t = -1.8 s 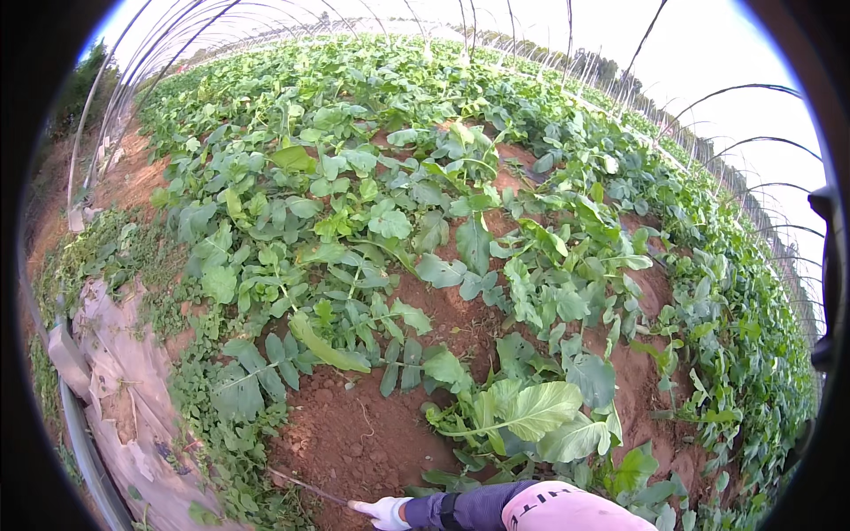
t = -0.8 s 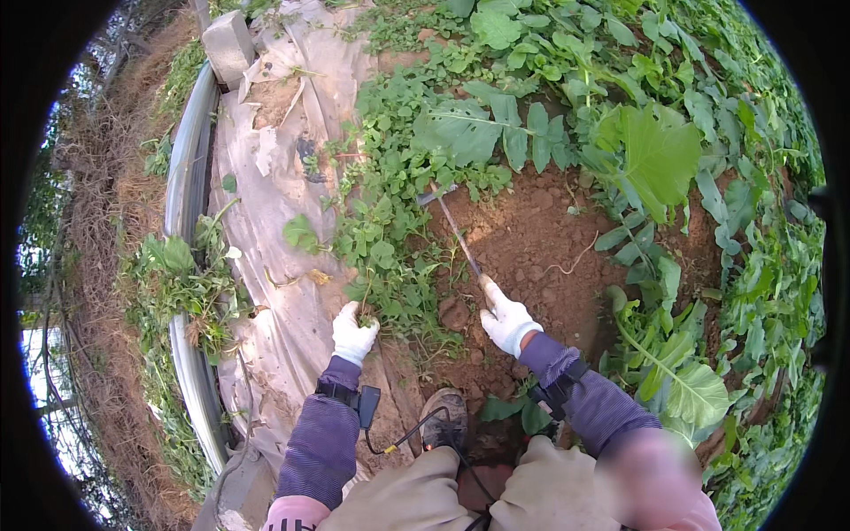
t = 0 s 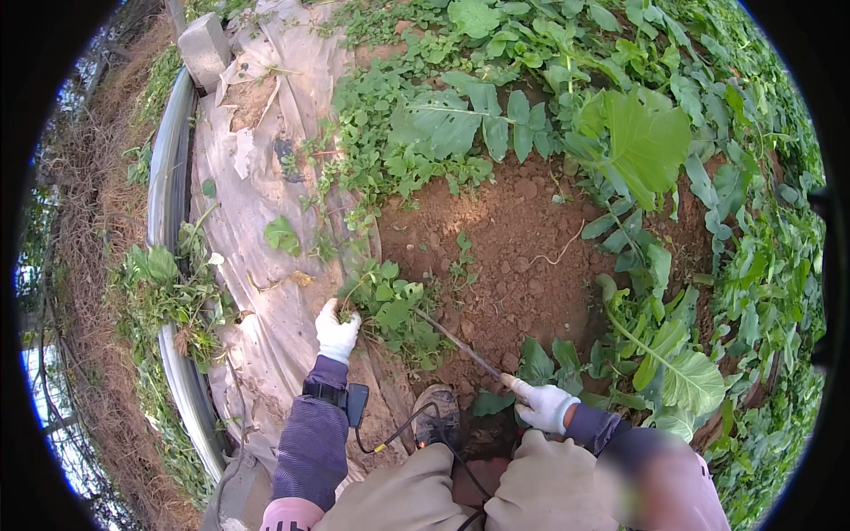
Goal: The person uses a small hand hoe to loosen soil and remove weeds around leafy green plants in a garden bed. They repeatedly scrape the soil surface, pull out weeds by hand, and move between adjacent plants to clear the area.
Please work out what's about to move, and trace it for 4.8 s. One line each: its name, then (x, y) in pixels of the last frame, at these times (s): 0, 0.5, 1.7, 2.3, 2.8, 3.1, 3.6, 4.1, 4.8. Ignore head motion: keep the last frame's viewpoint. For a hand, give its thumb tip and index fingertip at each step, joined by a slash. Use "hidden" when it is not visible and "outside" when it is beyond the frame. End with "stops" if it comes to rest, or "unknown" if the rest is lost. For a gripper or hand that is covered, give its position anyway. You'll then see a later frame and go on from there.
small hand hoe: (465, 349) (484, 281) (469, 294) (513, 259) stops
clump of leafy green weeds: (392, 308) (399, 274) (416, 293) (436, 279) (334, 252) (262, 264) hidden hidden hidden
small thin weed sprig: hidden hidden hidden hidden hidden (400, 250) (393, 252) (413, 296) (439, 298)
left hand: (354, 312)/(348, 303) (413, 331)/(414, 288) (393, 324)/(390, 272) (444, 312)/(456, 302) (329, 265)/(321, 253) (259, 280)/(259, 254) (391, 282)/(375, 264) (398, 324)/(383, 317) (423, 333)/(426, 315)
right hand: (518, 408)/(503, 372) (517, 364)/(518, 321) (518, 380)/(511, 339) (532, 337)/(535, 300) stops

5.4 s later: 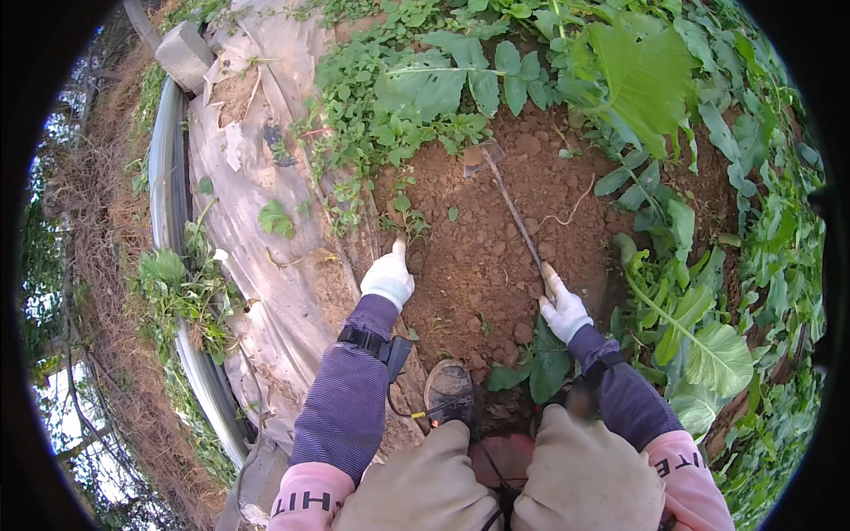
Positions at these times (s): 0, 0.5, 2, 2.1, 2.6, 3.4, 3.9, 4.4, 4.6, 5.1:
small hand hoe: (515, 214) (521, 214) (536, 123) (534, 138) (535, 116) (537, 251) (503, 310) (572, 319) (576, 272) (600, 325)
small thin weed sprig: (405, 220) (397, 235) (407, 239) (407, 239) (407, 242) (411, 241) (394, 240) stops
left hand: (408, 274)/(397, 244) (390, 280)/(380, 269) (401, 301)/(397, 283) (399, 299)/(395, 284) (400, 300)/(396, 285) (403, 297)/(398, 282) (401, 300)/(395, 285) (397, 300)/(393, 279) stops
right hand: (540, 298)/(546, 261) (535, 304)/(543, 266) (529, 173)/(540, 146) (531, 198)/(543, 172) (527, 155)/(539, 129) (563, 339)/(567, 294) (563, 394)/(553, 351) (599, 410)/(604, 371) (593, 374)/(602, 335) (613, 413)/(620, 376)

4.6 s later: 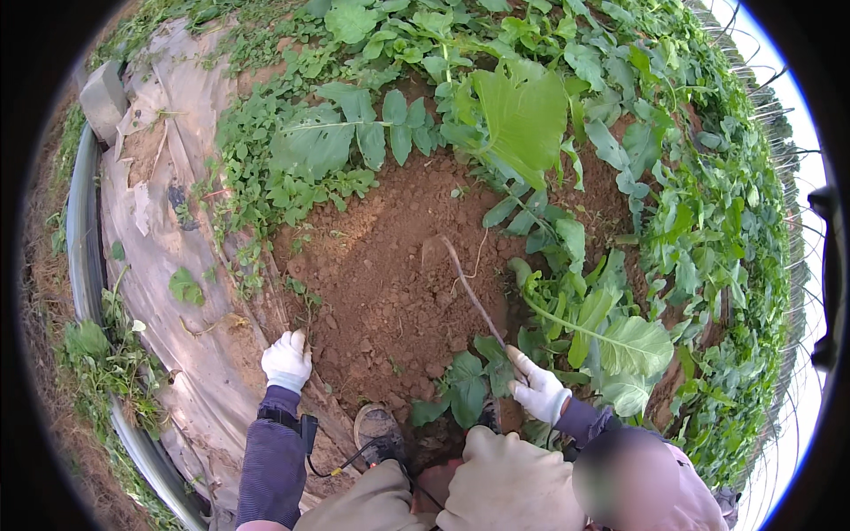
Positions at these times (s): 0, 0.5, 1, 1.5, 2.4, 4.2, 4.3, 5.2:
small hand hoe: (475, 300) (509, 342) (498, 365) (467, 359) (513, 329) (458, 247) (470, 253) (439, 205)
left hand: (309, 353)/(301, 335) (306, 352)/(299, 333) (307, 351)/(300, 332) (305, 352)/(299, 333) (335, 372)/(326, 358) (188, 287)/(192, 286) (192, 282)/(196, 283) (198, 274)/(201, 273)
right hand: (512, 389)/(513, 351) (543, 418)/(540, 383) (544, 443)/(538, 410) (531, 432)/(519, 396) (505, 383)/(501, 367) (516, 286)/(513, 276) (519, 283)/(517, 275) (503, 259)/(482, 225)

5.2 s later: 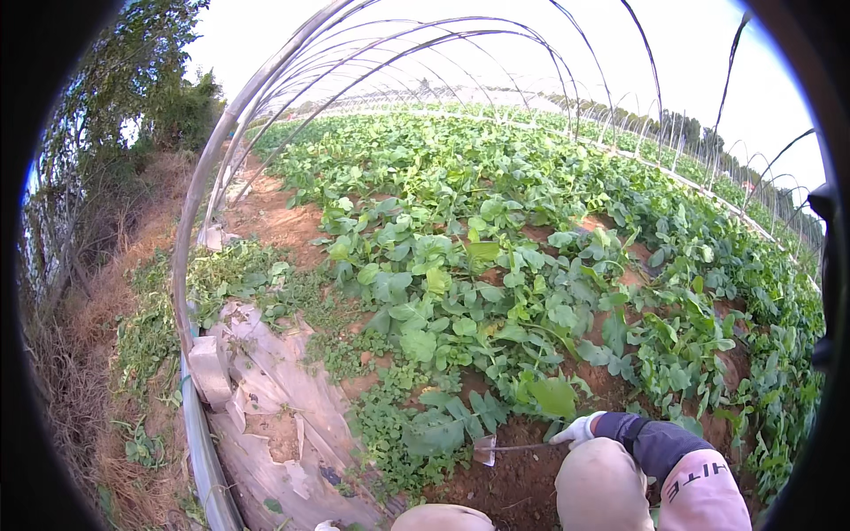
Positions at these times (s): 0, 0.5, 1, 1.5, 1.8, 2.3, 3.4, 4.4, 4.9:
small hand hoe: (523, 446) (538, 456) (505, 466) (503, 455) (506, 455) (499, 479) (485, 452) (481, 458) (472, 428)
left hand: (336, 525)/(335, 525) (156, 407)/(158, 398) (102, 444)/(105, 430) (446, 495)/(451, 493) (420, 452)/(420, 443) (415, 461)/(409, 461) (435, 469)/(431, 467) (425, 467)/(422, 465) (423, 471)/(419, 469)
right hand: (567, 455)/(549, 445) (568, 476)/(560, 462) (537, 498)/(527, 482) (520, 481)/(513, 462) (524, 479)/(518, 461) (545, 505)/(528, 492) (505, 474)/(494, 458) (512, 486)/(501, 467) (486, 455)/(483, 440)

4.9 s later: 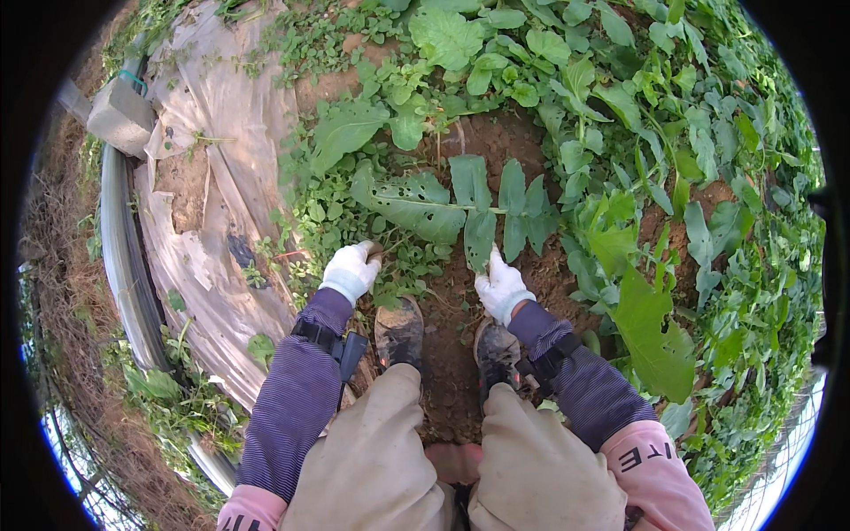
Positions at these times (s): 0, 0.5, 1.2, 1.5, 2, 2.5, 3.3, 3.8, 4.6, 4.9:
small hand hoe: (481, 212) (484, 244) (494, 255) (506, 267) (446, 312) (439, 305) (449, 279) (470, 272) (500, 199) (497, 203)
bunch of long-stemmed weeds with roots: (402, 263) (395, 267) (407, 258) (352, 263) (305, 233) (302, 239) (285, 234) (347, 213) (399, 199) (416, 178)
left hand: (378, 257)/(376, 248) (369, 257)/(370, 249) (402, 271)/(414, 242) (365, 253)/(362, 236) (296, 240)/(287, 228) (295, 246)/(287, 239) (264, 251)/(272, 249) (364, 243)/(350, 224) (393, 241)/(405, 224) (416, 203)/(428, 186)
right hand: (480, 271)/(489, 238) (493, 309)/(496, 268) (510, 329)/(514, 287) (522, 333)/(524, 294) (507, 378)/(493, 343) (499, 377)/(485, 341) (492, 350)/(482, 311) (504, 346)/(500, 304) (508, 285)/(518, 248) (501, 285)/(511, 251)

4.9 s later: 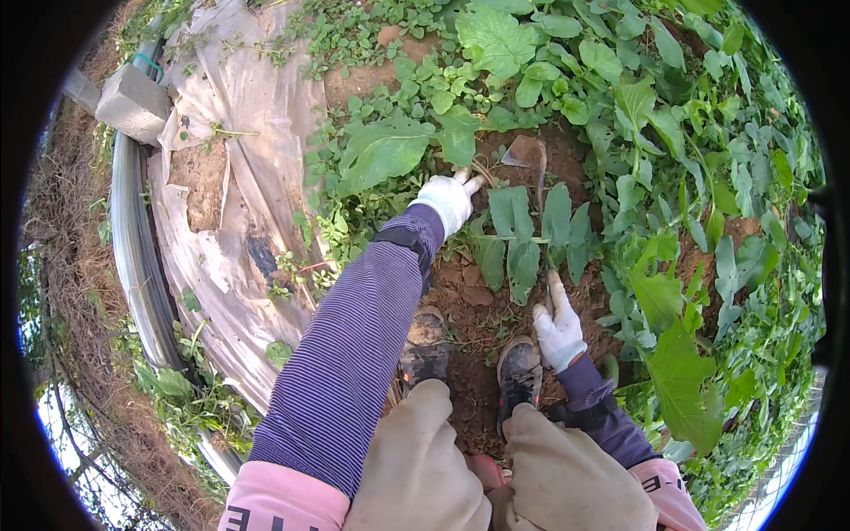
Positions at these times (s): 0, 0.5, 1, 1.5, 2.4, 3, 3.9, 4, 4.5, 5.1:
small hand hoe: (543, 223) (471, 241) (452, 302) (444, 298) (457, 340) (452, 292) (464, 271) (455, 288) (477, 344) (490, 271)
bunch of long-stemmed weeds with roots: (461, 186) (282, 261) (276, 282) (278, 281) (281, 282) (380, 233) hidden hidden hidden hidden
small tuft of light green weeds: hidden hidden hidden hidden hidden hidden (404, 307) (408, 312) (406, 337) (431, 333)
left hand: (459, 212)/(471, 194) (283, 280)/(277, 272) (290, 314)/(263, 305) (289, 309)/(270, 301) (283, 308)/(266, 298) (381, 270)/(377, 233) (311, 330)/(307, 309) (393, 318)/(384, 290) (396, 338)/(385, 337) (422, 345)/(414, 330)
right hand: (539, 309)/(552, 274) (506, 323)/(504, 285) (497, 361)/(483, 324) (504, 369)/(489, 333) (514, 394)/(494, 359) (500, 363)/(491, 321) (507, 347)/(502, 308) (516, 364)/(505, 329) (543, 404)/(526, 374) (526, 353)/(525, 315)

